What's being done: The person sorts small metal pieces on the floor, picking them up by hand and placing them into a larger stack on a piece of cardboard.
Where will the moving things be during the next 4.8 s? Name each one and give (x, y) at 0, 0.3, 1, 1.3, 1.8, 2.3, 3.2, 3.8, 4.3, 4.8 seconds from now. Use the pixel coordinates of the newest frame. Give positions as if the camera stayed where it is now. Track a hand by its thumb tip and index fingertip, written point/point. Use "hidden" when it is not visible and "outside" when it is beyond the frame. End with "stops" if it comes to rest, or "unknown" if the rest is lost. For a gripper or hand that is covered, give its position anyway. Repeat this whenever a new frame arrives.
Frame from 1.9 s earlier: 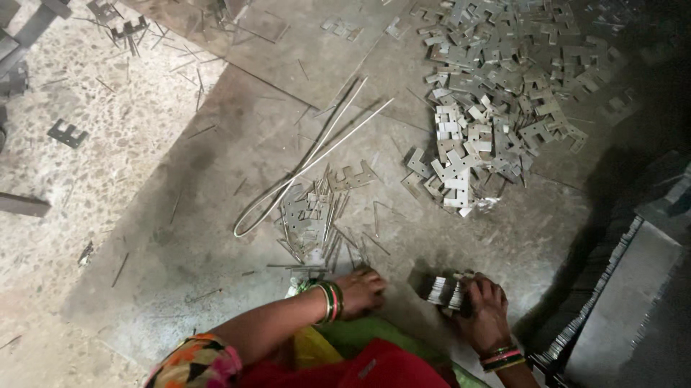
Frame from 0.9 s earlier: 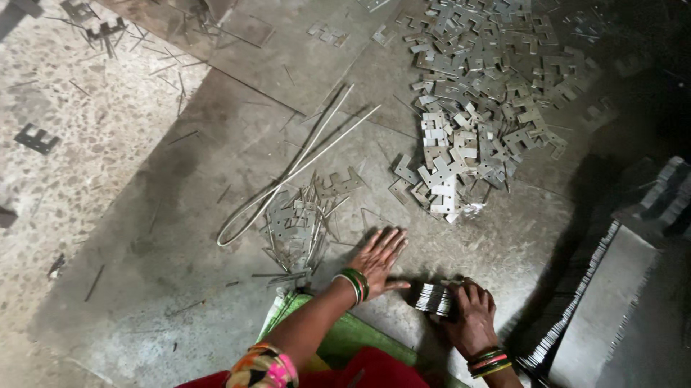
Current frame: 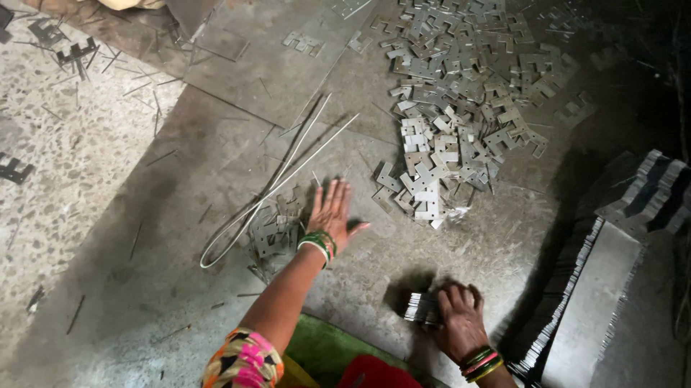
aligned bundle of metal E-plates: (423, 308) (429, 291) (641, 241) (635, 239) (635, 239) (635, 239) hidden hidden hidden hidden
bent wire tongs: (272, 188) (272, 188) (272, 188) (272, 188) (273, 179) (364, 193) (381, 139) (423, 106) (467, 173) (482, 210)
pile of loose metal E-plates: (453, 127) (453, 127) (453, 127) (453, 127) (453, 127) (453, 127) (453, 127) (451, 97) (450, 99) (457, 118)
left hand: (367, 220)/(342, 182) (383, 212)/(365, 170) (376, 240)/(360, 201) (388, 249)/(371, 207) (279, 186)/(266, 173) (371, 209)/(375, 214) (382, 260)/(362, 240) (379, 262)/(360, 242) (379, 255)/(359, 227) (385, 256)/(364, 227)
right hand: (426, 328)/(436, 290) (437, 312)/(444, 291) (613, 260)/(670, 234) (603, 261)/(659, 241) (478, 306)/(485, 285) (397, 305)/(402, 273) (405, 189)/(410, 159) (427, 141)/(437, 123) (476, 187)/(480, 167) (488, 237)/(500, 224)

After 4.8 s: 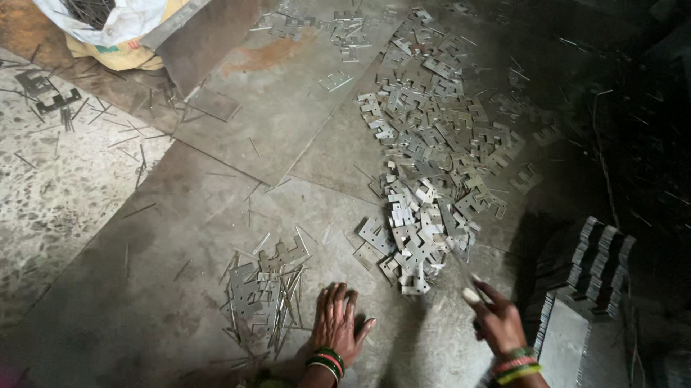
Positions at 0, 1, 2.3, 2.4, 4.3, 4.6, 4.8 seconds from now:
bent wire tongs: (459, 269) (408, 170) (417, 186) (417, 206) (523, 371) (541, 244) (549, 218)
pile of loose metal E-plates: (432, 189) (433, 179) (437, 202) (436, 203) (440, 219) stops
left hand: (373, 320)/(351, 289) (370, 320)/(347, 293) (372, 322)/(350, 292) (373, 321)/(348, 289) (384, 315)/(351, 273) (391, 294)/(355, 246) (393, 292)/(358, 237)
right hand: (468, 297)/(475, 282) (420, 189)/(424, 175) (423, 212)/(427, 197) (441, 248)/(444, 234) outside/(554, 376) (539, 277)/(543, 269) (535, 228)/(539, 230)

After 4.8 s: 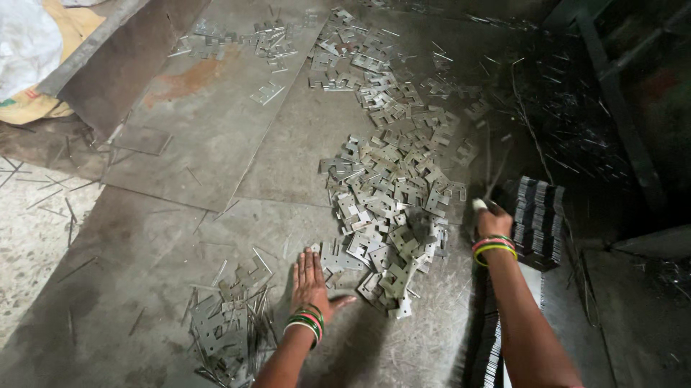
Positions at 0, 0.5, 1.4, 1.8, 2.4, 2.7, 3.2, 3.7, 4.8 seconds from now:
bent wire tongs: (488, 194) (421, 294) (460, 280) (441, 344) (457, 299) (445, 303) (405, 257) (384, 308) (264, 308)
pile of loose metal E-plates: (391, 216) (393, 233) (392, 232) (380, 238) (384, 243) (375, 247) (382, 240) (384, 246) (384, 246)
left hand: (356, 299)/(311, 252) (375, 332)/(334, 284) (361, 338)/(338, 303) (369, 345)/(339, 300) (361, 351)/(329, 308) (359, 355)/(326, 313) (350, 355)/(316, 317) (369, 312)/(360, 295) (351, 304)/(372, 300)
right hand: (479, 205)/(483, 205) (417, 333)/(431, 310) (448, 307)/(465, 293) (468, 384)/(485, 364) (448, 335)/(464, 312) (440, 348)/(460, 322) (416, 300)/(420, 276) (393, 366)/(403, 335) (424, 307)/(424, 294)

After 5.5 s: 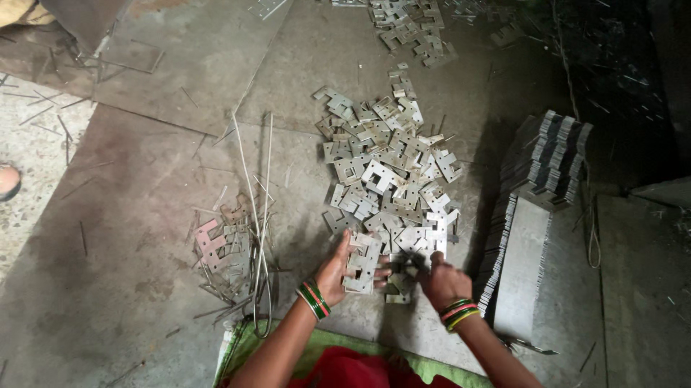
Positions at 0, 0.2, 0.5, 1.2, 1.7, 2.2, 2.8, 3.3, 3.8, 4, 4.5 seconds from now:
uneven bunch of metal E-plates: (363, 264) (368, 266) (365, 270) (364, 273) (367, 276) (359, 278) (356, 279) (355, 278) (359, 280) (355, 275) (355, 271)
metal E-plate: hidden (417, 261) (404, 275) hidden hidden hidden hidden hidden hidden hidden hidden
left hand: (344, 230)/(378, 239) (349, 235)/(379, 243) (358, 242)/(373, 236) (346, 240)/(369, 239) (340, 243)/(363, 240) (343, 245)/(366, 243) (345, 241)/(368, 241) (352, 250)/(355, 241) (362, 258)/(361, 244) (357, 254)/(356, 238) (354, 252)/(354, 249)
right hand: (413, 267)/(431, 255) (414, 268)/(442, 259) (416, 272)/(421, 258) (399, 270)/(411, 255) (411, 256)/(422, 245) (428, 244)/(447, 230) (417, 251)/(408, 227) (419, 250)/(416, 232) (429, 217)/(441, 203) (436, 215)/(442, 210) (405, 204)/(406, 190)

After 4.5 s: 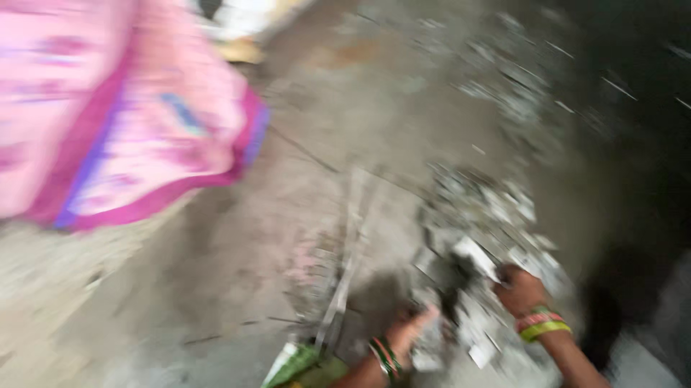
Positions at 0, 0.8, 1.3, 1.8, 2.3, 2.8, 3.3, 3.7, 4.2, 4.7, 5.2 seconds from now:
uneven bunch of metal E-plates: (428, 332) (426, 320) (426, 319) (429, 322) (424, 326) (429, 324) (428, 319) (424, 321) (413, 318) (415, 317) (420, 321)
metal E-plate: hidden hidden (507, 300) (466, 318) hidden hidden hidden hidden hidden hidden hidden
left hand: (432, 312)/(432, 310) (420, 295)/(429, 302) (431, 308)/(433, 300) (430, 295)/(439, 296) (421, 294)/(437, 297) (430, 300)/(438, 303) (427, 301)/(436, 302) (425, 304)/(432, 299) (418, 305)/(423, 302) (412, 296)/(427, 300) (412, 298)/(426, 300)
right hand: (493, 285)/(497, 271) (504, 284)/(520, 273) (516, 309)/(516, 302) (477, 330)/(474, 314) (527, 301)/(522, 275) (493, 309)/(497, 288) (486, 317)/(477, 297) (489, 307)/(482, 287) (455, 283)/(463, 261) (474, 310)/(494, 292) (469, 325)/(478, 306)

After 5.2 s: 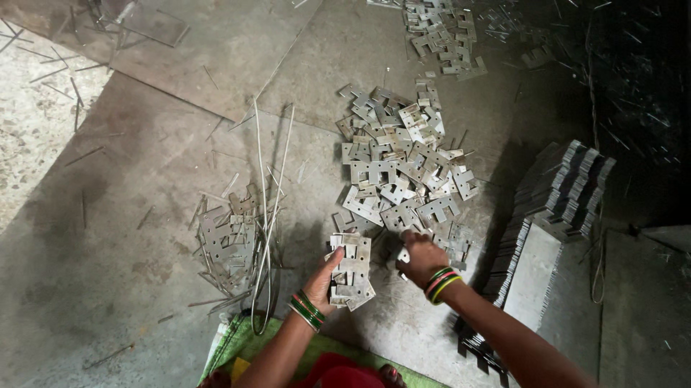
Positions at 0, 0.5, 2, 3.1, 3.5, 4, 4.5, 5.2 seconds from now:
uneven bunch of metal E-plates: (351, 271) (358, 272) (369, 282) (357, 279) (360, 277) (351, 279) (345, 282) (341, 282)
metal E-plate: hidden hidden hidden (439, 188) (416, 249) hidden hidden hidden
left hand: (340, 251)/(355, 248) (349, 252)/(362, 255) (373, 264)/(387, 267) (359, 265)/(372, 265) (357, 265)/(372, 264) (345, 263)/(364, 265) (341, 262)/(361, 267) (340, 267)/(357, 269)
right hand: (398, 260)/(404, 240) (427, 259)/(432, 241) (446, 260)/(458, 256) (453, 231)/(443, 208) (438, 249)/(435, 242) (430, 230)/(416, 207) (420, 237)/(405, 220) (431, 223)/(438, 207)

